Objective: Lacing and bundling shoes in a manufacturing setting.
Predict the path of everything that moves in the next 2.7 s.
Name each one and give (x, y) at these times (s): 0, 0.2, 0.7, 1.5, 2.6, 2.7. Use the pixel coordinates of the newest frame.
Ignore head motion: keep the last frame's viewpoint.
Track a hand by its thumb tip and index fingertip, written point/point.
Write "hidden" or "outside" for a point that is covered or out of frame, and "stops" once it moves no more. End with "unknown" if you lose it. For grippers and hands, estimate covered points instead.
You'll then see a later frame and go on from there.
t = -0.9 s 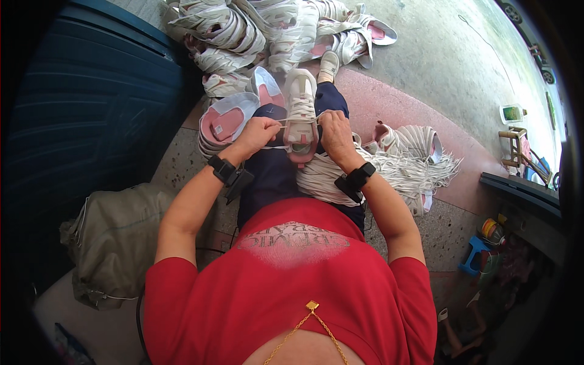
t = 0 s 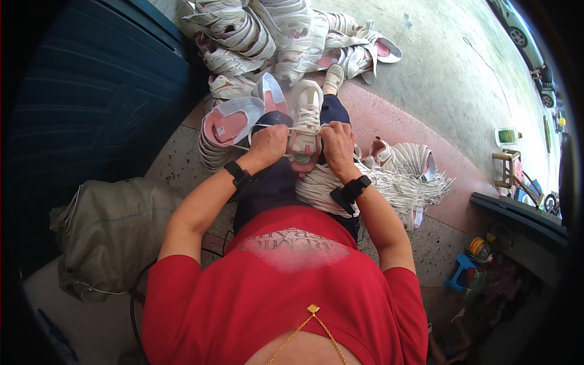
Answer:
white shoelace: (305, 130) (305, 129) (305, 129) (315, 121) (300, 127) (300, 127)
left hand: (287, 133)/(283, 134) (288, 132)/(284, 133) (291, 140)/(287, 138) (332, 109)/(328, 96) (285, 126)/(288, 113) (286, 126)/(288, 113)
right hand: (321, 137)/(323, 134) (323, 136)/(327, 137) (318, 144)/(322, 139) (321, 142)/(322, 137) (294, 142)/(297, 139) (294, 143)/(297, 138)

